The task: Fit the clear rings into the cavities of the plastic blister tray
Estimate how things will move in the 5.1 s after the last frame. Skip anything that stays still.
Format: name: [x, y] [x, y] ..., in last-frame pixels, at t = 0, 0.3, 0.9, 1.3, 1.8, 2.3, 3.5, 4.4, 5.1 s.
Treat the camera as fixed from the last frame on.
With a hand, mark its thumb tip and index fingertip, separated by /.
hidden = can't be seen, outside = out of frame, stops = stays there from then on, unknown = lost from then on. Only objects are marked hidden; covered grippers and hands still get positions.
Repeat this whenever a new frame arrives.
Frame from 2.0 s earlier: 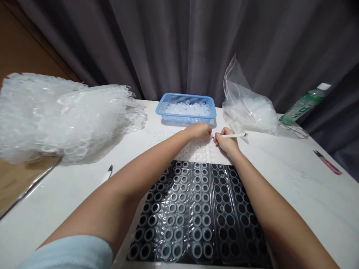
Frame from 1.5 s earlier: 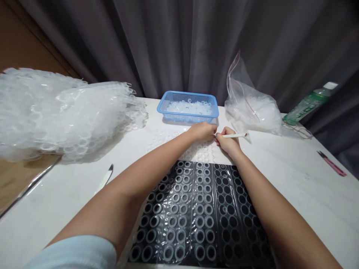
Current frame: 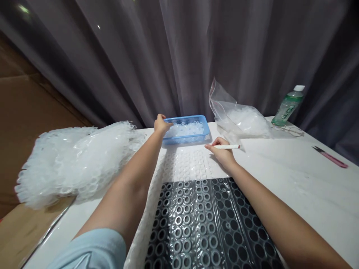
white pen-shaped craft tool: [223, 147] [219, 151] [217, 152] [217, 154] [219, 154] [221, 155] [222, 157] [223, 158] [225, 160]
left hand: [172, 122]/[166, 119] [183, 124]/[183, 123] [202, 152]/[201, 153] [195, 139]/[195, 146] [204, 157]/[202, 160] [197, 153]/[199, 152] [204, 167]/[203, 171] stops
right hand: [206, 146]/[214, 149] [208, 151]/[210, 151] [207, 153]/[208, 154] [209, 154]/[210, 154] [209, 156]/[211, 157] [210, 157]/[214, 159] [212, 162]/[216, 163] [212, 162]/[215, 163] [212, 165]/[216, 166]

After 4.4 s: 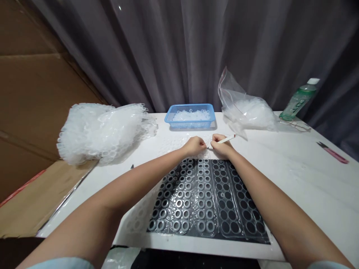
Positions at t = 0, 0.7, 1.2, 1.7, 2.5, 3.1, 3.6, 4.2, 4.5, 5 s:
white pen-shaped craft tool: [223, 141] [225, 142] [224, 143] [229, 148] [227, 152] [229, 154] [229, 153] [228, 156] [228, 156] [224, 157]
left hand: [205, 147]/[205, 150] [206, 147]/[205, 148] [201, 139]/[202, 144] [206, 156]/[206, 155] [205, 154]/[205, 158] [209, 161]/[208, 161] [204, 153]/[200, 159] [206, 159]/[204, 160] [202, 162]/[201, 157] [210, 174]/[208, 174]
right hand: [212, 143]/[216, 144] [213, 146]/[216, 147] [213, 147]/[217, 148] [216, 151]/[219, 153] [214, 154]/[218, 155] [215, 156]/[219, 158] [216, 157]/[219, 159] [215, 160]/[220, 161] [216, 162]/[219, 163] [214, 165]/[217, 164]

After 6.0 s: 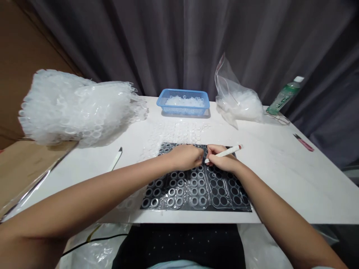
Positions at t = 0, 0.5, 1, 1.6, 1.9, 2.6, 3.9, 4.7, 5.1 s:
white pen-shaped craft tool: [224, 153] [224, 156] [226, 156] [225, 157] [224, 157] [222, 160] [221, 165] [222, 165] [223, 168]
left hand: [200, 160]/[198, 161] [201, 159]/[196, 159] [193, 157]/[194, 151] [203, 169]/[199, 171] [202, 159]/[198, 164] [201, 178]/[200, 177] [202, 183]/[201, 182] [203, 183]/[204, 185] [201, 193]/[201, 192]
right hand: [210, 158]/[211, 158] [210, 159]/[213, 160] [211, 160]/[214, 161] [210, 162]/[214, 164] [209, 163]/[212, 165] [207, 168]/[211, 168] [208, 175]/[212, 175] [209, 181]/[209, 181] [212, 184]/[212, 181]

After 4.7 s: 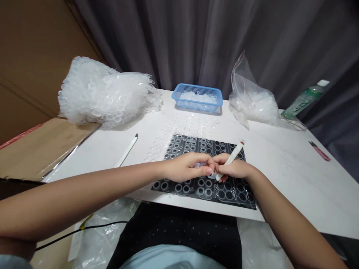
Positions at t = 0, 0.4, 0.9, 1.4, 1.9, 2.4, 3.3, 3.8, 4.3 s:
white pen-shaped craft tool: [231, 159] [231, 162] [230, 163] [232, 164] [253, 174] [249, 197] [223, 202] [228, 199] [233, 196]
left hand: [211, 172]/[211, 174] [207, 183]/[207, 182] [208, 181]/[208, 182] [205, 179]/[204, 183] [203, 176]/[201, 175] [212, 192]/[206, 186] [198, 94]/[196, 97] [190, 87]/[184, 82] [200, 91]/[199, 93]
right hand: [216, 173]/[216, 172] [218, 176]/[219, 173] [218, 176]/[219, 173] [219, 178]/[219, 176] [231, 177]/[232, 177] [226, 192]/[229, 194] [229, 199]/[226, 204] unknown

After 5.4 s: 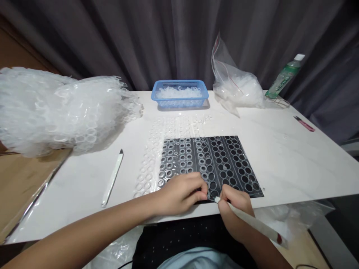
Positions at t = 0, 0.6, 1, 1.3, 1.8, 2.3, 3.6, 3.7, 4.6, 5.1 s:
white pen-shaped craft tool: [248, 218] [244, 203] [242, 202] [240, 193] [237, 192] [235, 181] [228, 171] [231, 166] [227, 160] [224, 152]
left hand: [206, 195]/[204, 197] [207, 191]/[205, 190] [196, 168]/[194, 174] [202, 177]/[196, 182] [194, 167]/[193, 171] [201, 173]/[200, 175] [193, 144]/[193, 152] [192, 139]/[187, 151] [194, 128]/[192, 138] [201, 153]/[199, 154]
right hand: [223, 200]/[230, 209] [220, 190]/[225, 196] [220, 189]/[225, 194] [218, 182]/[223, 188] [217, 181]/[222, 186] [215, 174]/[218, 178] [213, 167]/[213, 169] [211, 164]/[213, 165] [210, 158]/[211, 157] [208, 153]/[210, 154]

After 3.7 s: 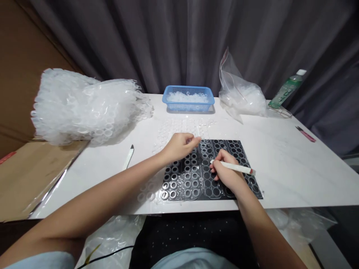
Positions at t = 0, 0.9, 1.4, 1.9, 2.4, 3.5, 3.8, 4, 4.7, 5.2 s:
white pen-shaped craft tool: [233, 167] [229, 161] [227, 154] [226, 155] [225, 144] [223, 142] [222, 143] [220, 143] [221, 136] [219, 138]
left hand: [199, 139]/[193, 149] [200, 128]/[198, 137] [205, 152]/[203, 154] [205, 152]/[203, 154] [203, 132]/[198, 136] [199, 130]/[195, 133] [202, 144]/[202, 144] [202, 143]/[200, 144] [200, 137]/[201, 135] [201, 139]/[201, 140]
right hand: [214, 163]/[215, 164] [213, 157]/[214, 157] [211, 153]/[213, 154] [211, 154]/[213, 154] [210, 145]/[213, 145] [209, 142]/[211, 142] [208, 142]/[210, 143] [208, 143]/[210, 144] [208, 137]/[210, 138] [207, 138]/[209, 139]

